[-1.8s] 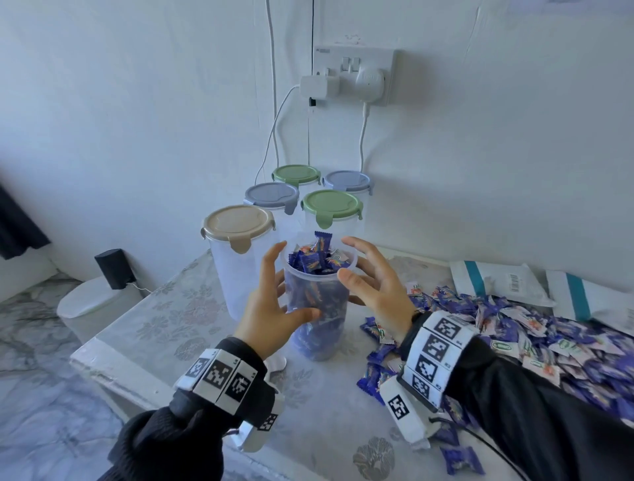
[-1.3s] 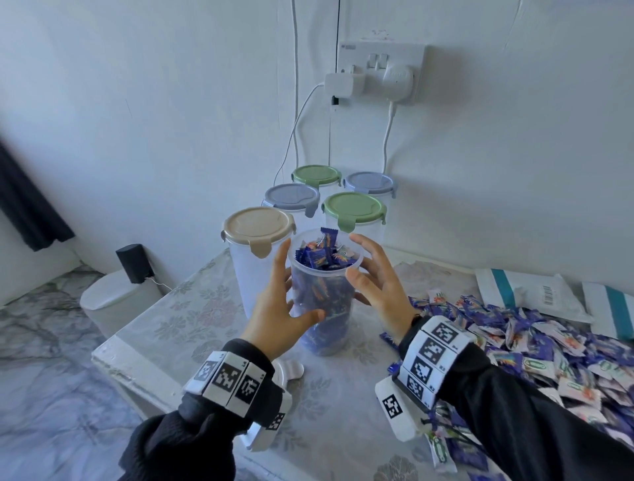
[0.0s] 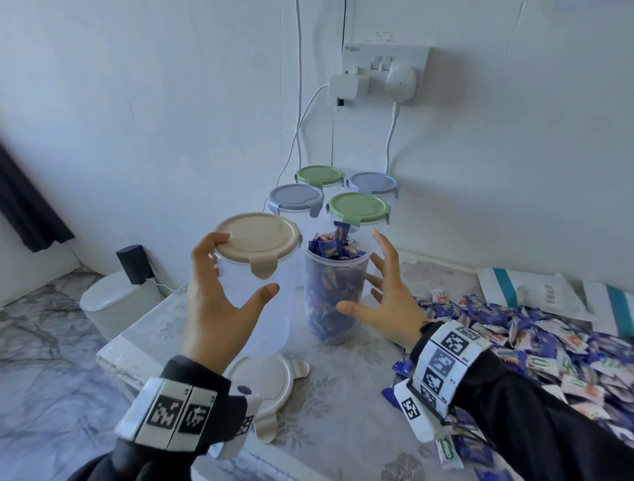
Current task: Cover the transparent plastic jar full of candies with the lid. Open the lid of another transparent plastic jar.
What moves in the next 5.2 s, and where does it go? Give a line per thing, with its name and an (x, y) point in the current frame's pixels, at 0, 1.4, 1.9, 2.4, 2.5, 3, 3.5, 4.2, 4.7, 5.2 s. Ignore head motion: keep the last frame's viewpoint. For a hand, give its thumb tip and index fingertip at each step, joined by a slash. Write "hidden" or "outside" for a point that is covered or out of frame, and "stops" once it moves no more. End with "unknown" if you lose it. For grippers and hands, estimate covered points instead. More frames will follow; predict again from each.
clear plastic jar: (260, 300) (398, 432) (407, 429) (406, 417) (415, 439) (415, 439) (415, 439) (429, 456) (397, 397) (397, 394)
beige clip-on lid: (258, 237) (388, 345) (395, 339) (393, 324) (391, 338) (395, 343) (403, 346) (413, 347) (254, 374) (262, 361)
left hand: (279, 288)/(232, 237) (347, 326)/(339, 316) (355, 335)/(338, 322) (361, 317)/(330, 295) (351, 295)/(343, 281) (370, 330)/(344, 319) (392, 331)/(377, 315) (454, 409)/(399, 305) (298, 393)/(247, 364) (287, 390)/(254, 352)
right hand: (337, 302)/(373, 233) (433, 347)/(432, 335) (445, 334)/(451, 335) (431, 309)/(429, 301) (421, 307)/(422, 297) (430, 309)/(424, 299) (444, 331)/(427, 320) (474, 324)/(446, 298) (450, 384)/(419, 327) (456, 400)/(427, 325)

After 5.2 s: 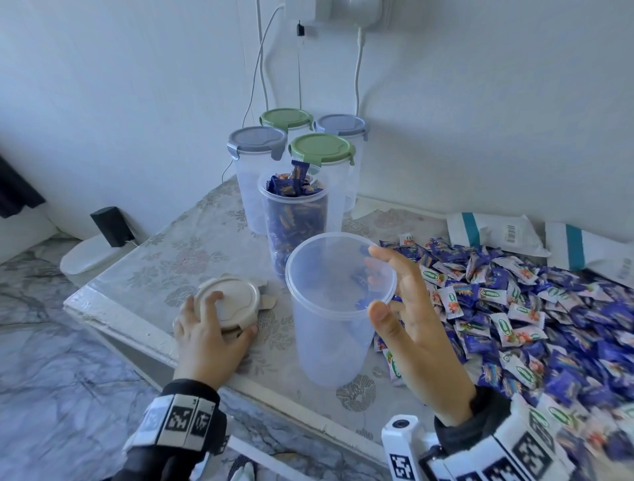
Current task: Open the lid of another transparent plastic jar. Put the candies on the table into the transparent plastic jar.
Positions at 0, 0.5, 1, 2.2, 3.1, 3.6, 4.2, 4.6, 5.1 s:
clear plastic jar: (335, 312) (336, 312) (329, 301) (330, 288) stops
beige clip-on lid: (227, 303) (223, 289) stops
handful of wrapped candies: hidden hidden hidden hidden hidden (437, 379) (430, 314) (337, 241) hidden
handful of wrapped candies: hidden hidden hidden hidden hidden (536, 428) (613, 416) (552, 373) (462, 248)
left hand: (252, 328)/(220, 295) (248, 286)/(231, 255) (326, 327)/(297, 255) (473, 400)/(422, 326) (454, 400)/(449, 372) (438, 390)/(453, 378) (449, 329)/(465, 306) (335, 249)/(352, 239) (375, 282)/(358, 199)
right hand: (379, 308)/(368, 249) (383, 309)/(380, 244) (366, 290)/(371, 239) (539, 435)/(566, 380) (477, 439)/(485, 386) (505, 440)/(514, 402) (566, 407)/(576, 390) (503, 366)/(519, 355) (412, 255)/(421, 232)

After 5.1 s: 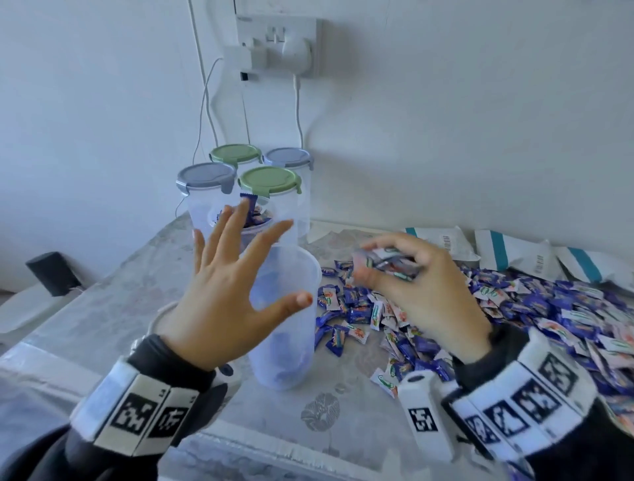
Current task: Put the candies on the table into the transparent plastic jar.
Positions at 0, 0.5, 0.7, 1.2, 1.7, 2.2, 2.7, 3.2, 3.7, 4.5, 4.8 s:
handful of wrapped candies: (388, 262) (260, 250) (276, 249) hidden hidden hidden hidden hidden hidden hidden hidden
handful of wrapped candies: hidden hidden hidden hidden hidden hidden hidden hidden (471, 319) (362, 214) (289, 253)
left hand: (313, 300)/(298, 227) (299, 311)/(253, 237) (297, 310)/(248, 242) (295, 314)/(250, 245) (403, 350)/(404, 324) (460, 395)/(438, 320) (435, 398)/(424, 343) (416, 373)/(411, 334) (420, 303)/(413, 305) (303, 301)/(271, 230) (295, 309)/(254, 244)
right hand: (348, 273)/(354, 251) (234, 223)/(255, 225) (242, 191)/(263, 242) (268, 230)/(248, 251) (428, 314)/(408, 302) (492, 365)/(495, 326) (452, 395)/(449, 328) (444, 394)/(436, 340) (454, 323)/(454, 300) (341, 218)/(331, 204) (272, 265)/(275, 242)

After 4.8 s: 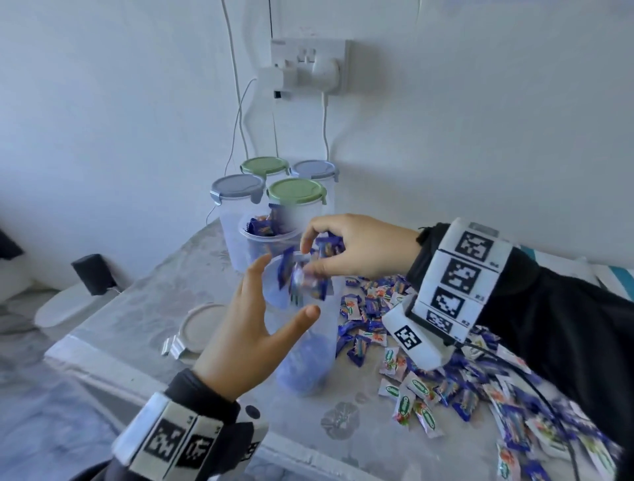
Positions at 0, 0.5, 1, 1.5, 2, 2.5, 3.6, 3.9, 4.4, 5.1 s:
handful of wrapped candies: (315, 260) (306, 232) hidden hidden hidden hidden hidden hidden hidden hidden
handful of wrapped candies: hidden hidden hidden hidden hidden (444, 408) (443, 414) (434, 407) (355, 298) hidden
handful of wrapped candies: hidden hidden hidden hidden hidden hidden (517, 428) (563, 438) (557, 391) (442, 280)
left hand: (320, 313)/(282, 251) (316, 312)/(273, 250) (321, 308)/(279, 257) (430, 424)/(378, 361) (456, 425)/(419, 360) (447, 433)/(442, 395) (454, 426)/(450, 410) (427, 423)/(444, 403) (364, 299)/(364, 282) (321, 273)/(313, 260)
right hand: (299, 271)/(301, 249) (295, 213)/(296, 225) (360, 269)/(312, 253) outside/(565, 431) (528, 443)/(536, 392) (505, 435)/(518, 378) (494, 437)/(509, 418) (535, 429)/(552, 410) (526, 382)/(537, 359) (418, 279)/(420, 268)

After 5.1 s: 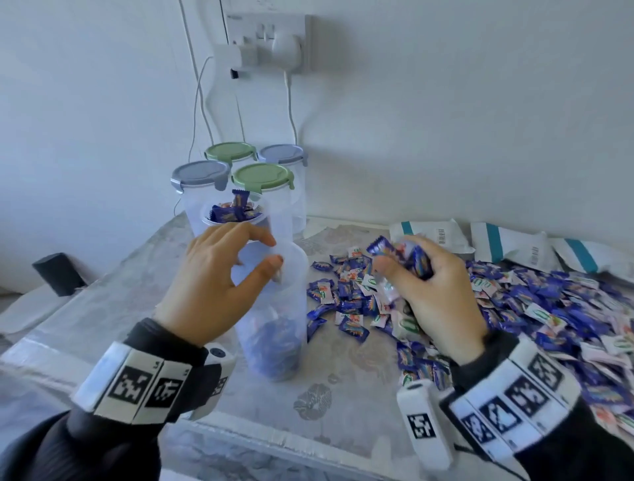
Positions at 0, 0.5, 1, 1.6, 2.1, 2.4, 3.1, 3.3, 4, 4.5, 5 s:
handful of wrapped candies: (401, 258) (273, 183) (260, 213) (262, 217) hidden hidden hidden hidden hidden hidden hidden
handful of wrapped candies: hidden hidden hidden hidden hidden hidden hidden hidden (414, 313) (301, 236) (263, 283)
handful of wrapped candies: hidden hidden hidden hidden hidden hidden hidden hidden (458, 330) (432, 263) (333, 199)
left hand: (279, 257)/(274, 245) (266, 298)/(240, 235) (265, 301)/(239, 236) (262, 299)/(237, 234) (279, 288)/(266, 226) (411, 329)/(416, 297) (453, 392)/(435, 324) (432, 393)/(429, 330) (411, 314)/(414, 313) (296, 242)/(310, 228) (287, 298)/(285, 245)
right hand: (378, 258)/(382, 248) (247, 179)/(261, 165) (241, 215)/(244, 218) (247, 219)/(246, 217) (326, 256)/(310, 241) (448, 321)/(446, 298) (456, 364)/(453, 325) (451, 408)/(439, 332) (444, 336)/(439, 316) (417, 267)/(419, 246) (311, 207)/(311, 201)

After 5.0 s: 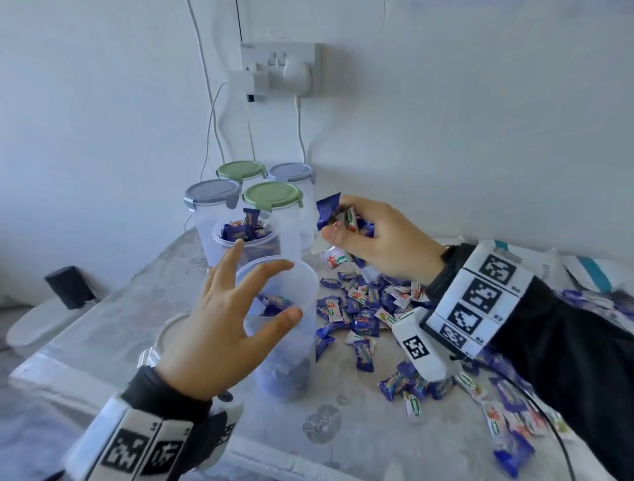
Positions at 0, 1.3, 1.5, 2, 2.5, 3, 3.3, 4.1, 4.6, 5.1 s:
clear plastic jar: (283, 332) (283, 332) (283, 332) (283, 332) (283, 332) (283, 332) (283, 332) (283, 332) (283, 332) (271, 329)
handful of wrapped candies: hidden hidden hidden hidden hidden (432, 302) (415, 252) (263, 241) (271, 302) hidden
handful of wrapped candies: hidden hidden hidden hidden hidden (518, 335) (504, 297) (383, 256) (307, 214) (289, 251)
left hand: (299, 318)/(296, 265) (296, 317)/(253, 243) (338, 303)/(327, 244) (450, 333)/(423, 284) (467, 382)/(454, 323) (456, 327)/(441, 313) (440, 270)/(435, 267) (278, 268)/(291, 264) (287, 304)/(297, 293) (283, 315)/(255, 253)
right hand: (322, 227)/(321, 222) (317, 259)/(263, 243) (371, 275)/(341, 258) (570, 352)/(578, 325) (512, 359)/(526, 323) (500, 338)/(507, 328) (481, 293)/(484, 292) (362, 243)/(363, 254) (300, 186)/(293, 198) (255, 229)/(252, 237)

